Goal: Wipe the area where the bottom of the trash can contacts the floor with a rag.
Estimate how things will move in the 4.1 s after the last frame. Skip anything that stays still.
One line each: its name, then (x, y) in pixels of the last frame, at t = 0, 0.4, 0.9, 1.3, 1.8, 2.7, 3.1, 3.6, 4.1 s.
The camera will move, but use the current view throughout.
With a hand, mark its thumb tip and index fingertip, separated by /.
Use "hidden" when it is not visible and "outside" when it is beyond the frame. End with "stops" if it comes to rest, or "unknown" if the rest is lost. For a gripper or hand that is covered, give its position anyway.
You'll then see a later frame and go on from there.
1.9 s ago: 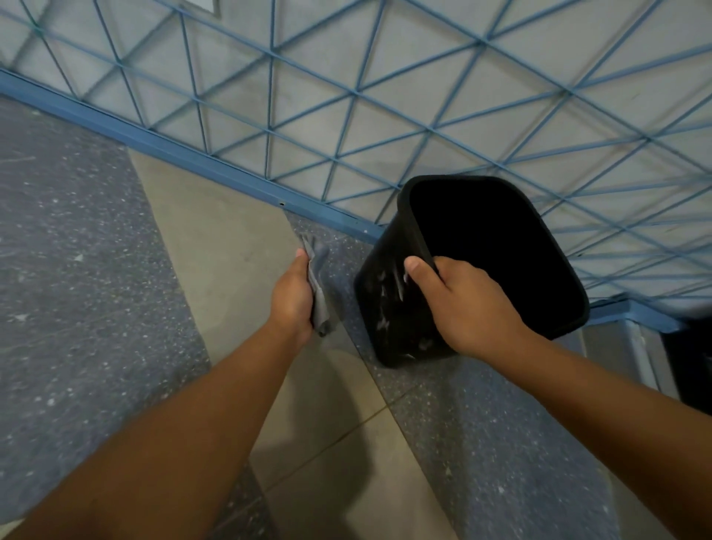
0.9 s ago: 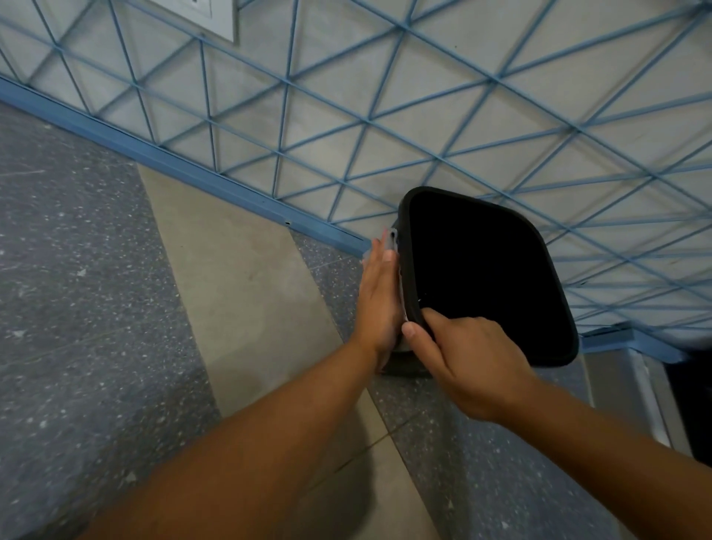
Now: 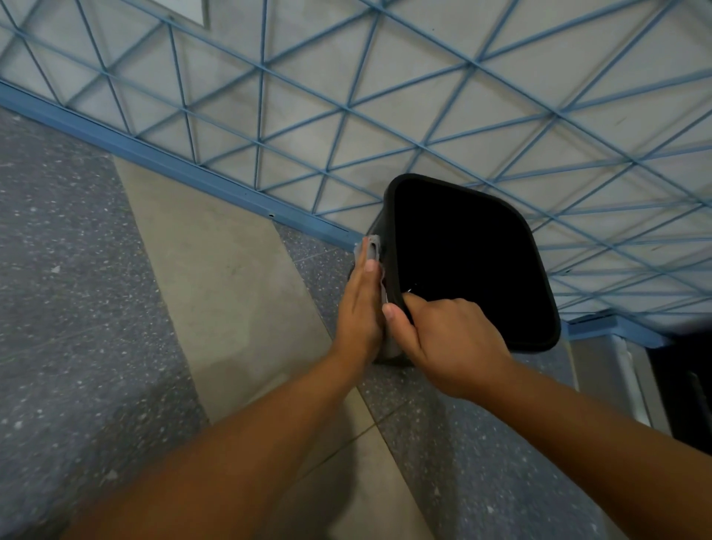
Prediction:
left hand: (372, 259)/(379, 247) (370, 241)/(376, 234) (375, 243)/(380, 237) (367, 249)/(376, 240) (370, 258)/(373, 245) (376, 253)/(382, 243) (366, 251)/(386, 251) (374, 264)/(382, 255) (367, 253)/(380, 255)

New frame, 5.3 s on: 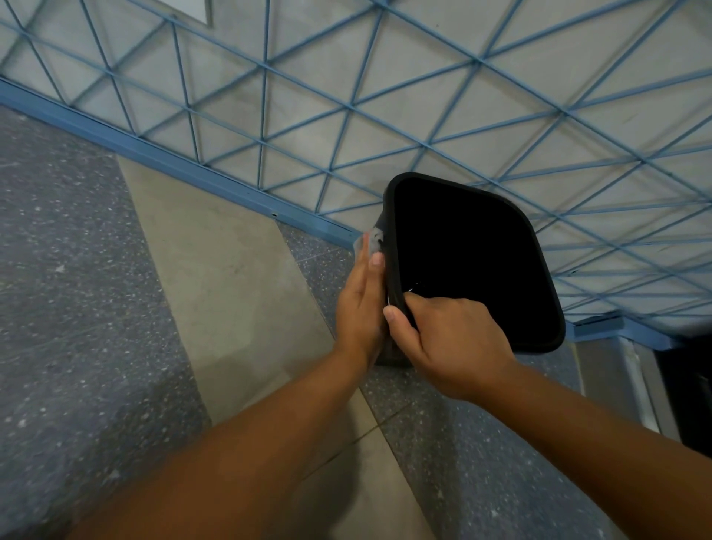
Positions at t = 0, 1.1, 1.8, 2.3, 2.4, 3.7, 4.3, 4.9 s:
gray rag: (379, 275) (364, 302) (359, 301) (358, 282) stops
left hand: (377, 255)/(379, 240) (358, 282)/(365, 275) (356, 282)/(366, 275) (356, 259)/(365, 260) (365, 269)/(378, 267) (357, 268)/(367, 269) stops

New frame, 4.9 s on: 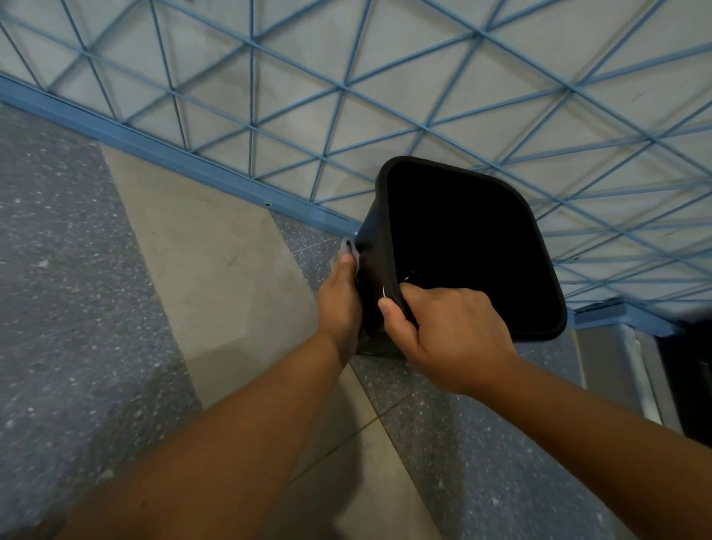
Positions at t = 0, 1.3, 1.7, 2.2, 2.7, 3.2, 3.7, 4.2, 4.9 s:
black trash can: (458, 255) (454, 257) (454, 269) (457, 294) (455, 281) (468, 275) (472, 275) (471, 278) (473, 282)
gray rag: (355, 277) (363, 295) (321, 305) (304, 279) (307, 277) (376, 275) (382, 279) (385, 283) (372, 292)
left hand: (352, 256)/(370, 261) (357, 291)/(366, 281) (315, 267)/(336, 290) (299, 239)/(323, 259) (300, 233)/(327, 251) (365, 232)/(383, 238) (366, 241)/(385, 245) (369, 242)/(392, 240) (361, 252)/(382, 252)
right hand: (381, 300)/(402, 321) (392, 306)/(407, 327) (388, 300)/(405, 323) (373, 228)/(403, 277) (370, 205)/(385, 248) (396, 275)/(398, 290) (398, 281)/(406, 301) stops

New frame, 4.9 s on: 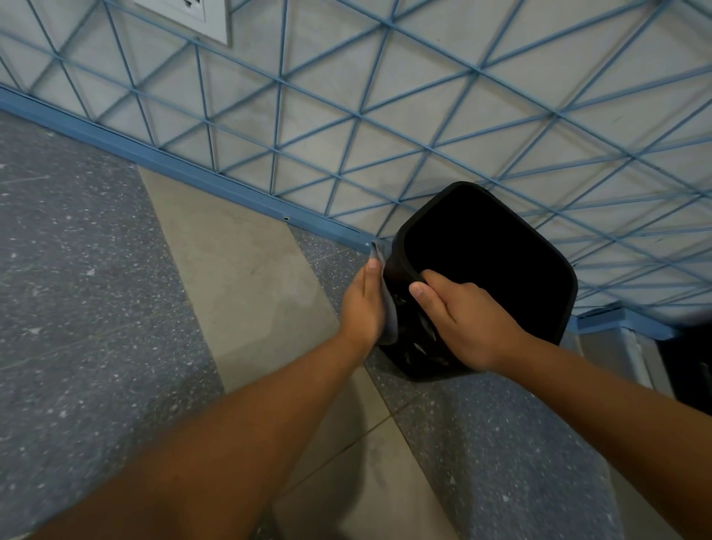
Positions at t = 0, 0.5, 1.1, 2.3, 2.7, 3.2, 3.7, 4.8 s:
black trash can: (476, 281) (475, 278) (476, 277) (471, 277) (471, 278) (472, 277) (471, 276) (459, 280)
gray rag: (385, 295) (395, 297) (392, 298) (375, 316) (373, 318) (378, 321) (380, 303) (322, 299)
left hand: (375, 259)/(393, 259) (375, 264)/(397, 258) (377, 267)/(395, 264) (364, 279)/(372, 279) (361, 276)/(372, 284) (363, 288)/(366, 286) (367, 279)/(369, 278) (303, 265)/(320, 273)
right hand: (413, 283)/(420, 303) (414, 282)/(419, 302) (414, 283)/(420, 301) (413, 282)/(422, 302) (411, 283)/(421, 300) (410, 280)/(421, 298) (408, 281)/(419, 297) (398, 252)/(408, 284)

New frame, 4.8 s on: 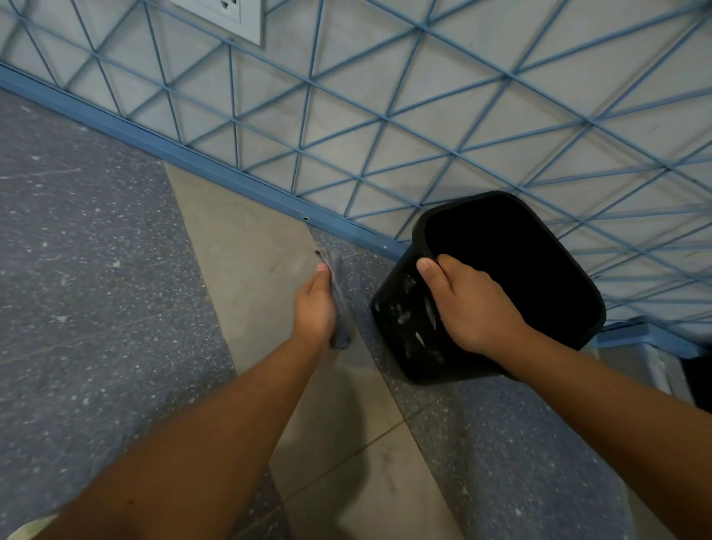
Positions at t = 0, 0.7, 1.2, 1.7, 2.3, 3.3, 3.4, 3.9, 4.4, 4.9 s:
black trash can: (484, 287) (487, 273) (491, 268) (495, 269) stops
gray rag: (339, 301) (409, 279) (408, 268) (414, 280) (415, 282) (409, 278) (414, 271) (407, 281) (413, 281) (407, 270)
left hand: (323, 266)/(338, 274) (401, 266)/(393, 241) (400, 248)/(388, 229) (407, 264)/(392, 238) (410, 264)/(402, 230) (405, 253)/(400, 235) (417, 250)/(409, 218) (400, 262)/(400, 246) (415, 262)/(408, 239) (405, 245)/(401, 232)
right hand: (423, 256)/(431, 288) (414, 307)/(413, 279) (418, 290)/(423, 296) (422, 293)/(426, 300) (426, 294)/(432, 304) stops

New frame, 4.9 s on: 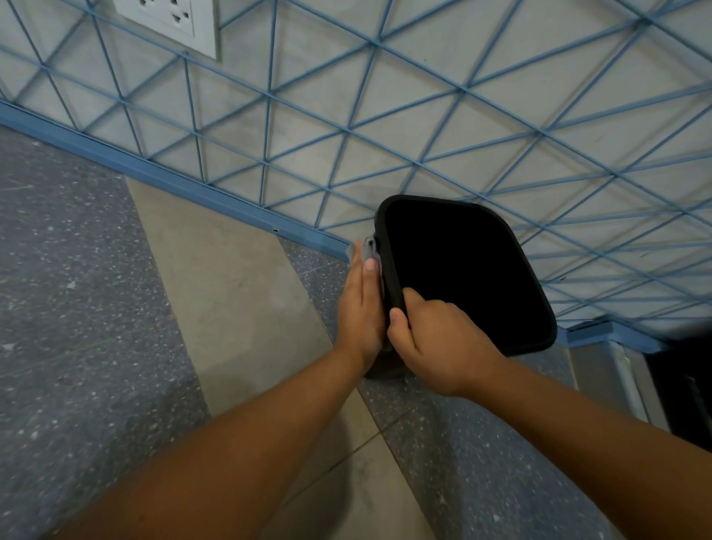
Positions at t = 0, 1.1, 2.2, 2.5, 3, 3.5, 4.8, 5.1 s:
black trash can: (456, 282) (456, 283) (453, 280) (454, 281) (454, 281) (452, 281) (434, 282) (439, 278)
gray rag: (375, 281) (380, 291) (372, 273) (372, 282) (375, 284) (370, 275) (317, 299) (365, 309)
left hand: (371, 256)/(369, 243) (385, 279)/(387, 280) (363, 247)/(362, 235) (361, 255)/(372, 247) (377, 281)/(385, 292) (367, 252)/(364, 244) (298, 275)/(311, 280) (351, 290)/(349, 272)
right hand: (387, 309)/(395, 318) (388, 309)/(393, 316) (384, 307)/(391, 314) (384, 309)/(390, 315) (385, 311)/(395, 320) (383, 313)/(392, 319) (376, 309)/(389, 322) (374, 316)/(377, 313)

